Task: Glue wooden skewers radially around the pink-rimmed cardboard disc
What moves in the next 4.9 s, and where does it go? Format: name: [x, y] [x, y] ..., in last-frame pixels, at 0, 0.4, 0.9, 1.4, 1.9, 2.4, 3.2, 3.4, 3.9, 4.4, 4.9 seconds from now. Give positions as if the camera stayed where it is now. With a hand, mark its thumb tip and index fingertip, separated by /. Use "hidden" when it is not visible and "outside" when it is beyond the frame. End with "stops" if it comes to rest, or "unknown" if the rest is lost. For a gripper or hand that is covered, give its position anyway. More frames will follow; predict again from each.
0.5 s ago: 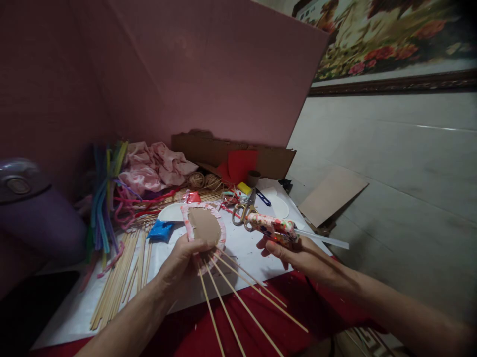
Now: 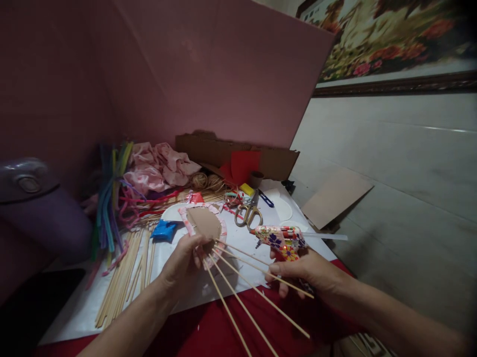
floral hot glue gun: [282, 240] [282, 242] [281, 249] [277, 249] [295, 227] [274, 238] [259, 249] [258, 249] [258, 249] stops
left hand: [213, 237]/[217, 231] [217, 243]/[222, 229] [223, 246]/[221, 230] [221, 247]/[221, 231] [213, 239]/[211, 222] [219, 246]/[220, 229] [222, 252]/[226, 235] stops
right hand: [272, 266]/[273, 259] [274, 268]/[275, 263] [275, 270]/[268, 263] [273, 272]/[264, 265] [285, 238]/[277, 237] [273, 256]/[256, 239] [259, 262]/[258, 260] [259, 261]/[256, 257] [259, 260]/[257, 258] [261, 257]/[254, 256] [261, 255]/[251, 254]

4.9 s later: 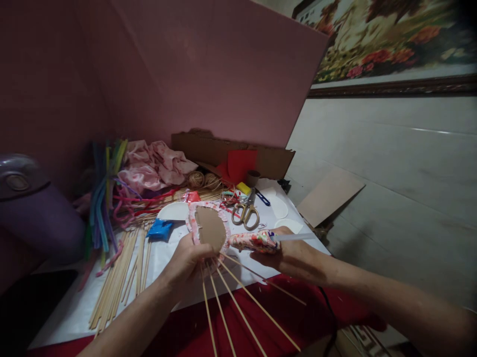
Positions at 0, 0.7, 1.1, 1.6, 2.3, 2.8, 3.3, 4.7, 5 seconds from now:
pink-rimmed cardboard disc with skewers: [209, 228] [209, 229] [209, 228] [206, 227] [179, 211] [138, 196] [134, 195] [193, 217] [197, 219]
floral hot glue gun: [256, 242] [265, 219] [291, 215] [295, 234] [301, 241] stops
wooden skewer: hidden hidden hidden hidden hidden hidden hidden [271, 238] [255, 243]
left hand: [219, 251]/[224, 235] [219, 249]/[223, 233] [219, 248]/[223, 232] [215, 245]/[217, 227] [188, 226]/[190, 216] [155, 210]/[154, 204] [150, 208]/[145, 203] [200, 236]/[204, 222] [205, 239]/[209, 227]
right hand: [257, 252]/[248, 251] [260, 233]/[253, 225] [293, 226]/[292, 223] [302, 239]/[300, 228] [209, 252]/[211, 259] unknown

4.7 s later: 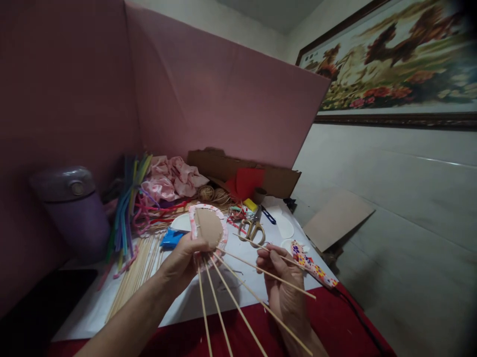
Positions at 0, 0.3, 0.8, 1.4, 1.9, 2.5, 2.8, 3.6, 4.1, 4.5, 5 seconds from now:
wooden skewer: [279, 255] [264, 258] [267, 261] [266, 262] [265, 261] [261, 257] [263, 258] stops
right hand: [271, 253]/[270, 247] [264, 261]/[262, 256] [263, 263]/[262, 258] [263, 263]/[260, 259] [261, 261]/[259, 260] [261, 259]/[259, 256] [260, 259]/[258, 257] [258, 263]/[255, 260] stops

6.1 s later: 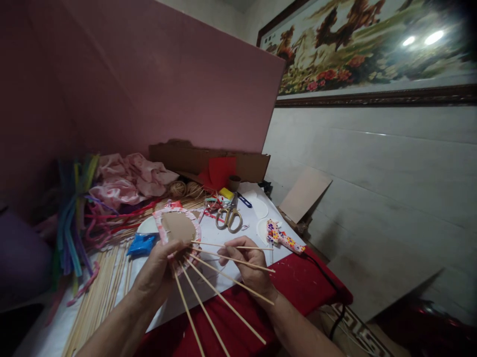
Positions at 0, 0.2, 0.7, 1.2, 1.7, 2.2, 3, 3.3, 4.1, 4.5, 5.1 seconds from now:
left hand: [191, 243]/[191, 237] [190, 244]/[190, 239] [188, 244]/[190, 235] [191, 245]/[191, 239] [184, 236]/[189, 234] [184, 232]/[190, 231] [188, 235]/[193, 232] [186, 234]/[191, 231] stops

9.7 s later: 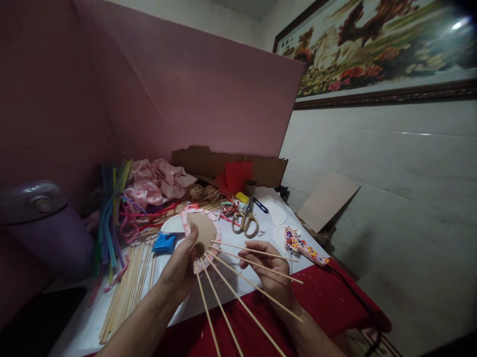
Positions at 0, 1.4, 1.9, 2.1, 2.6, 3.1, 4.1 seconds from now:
pink-rimmed cardboard disc with skewers: [201, 230] [172, 218] [169, 217] [169, 217] [168, 217] [196, 225] [203, 227]
wooden skewer: [256, 251] [230, 223] [228, 221] [227, 221] [226, 220] [248, 230] [252, 236]
left hand: [201, 230]/[209, 230] [159, 215]/[183, 216] [154, 214]/[178, 212] [154, 214]/[179, 216] [151, 212]/[177, 213] [188, 224]/[206, 227] [196, 226]/[208, 229]

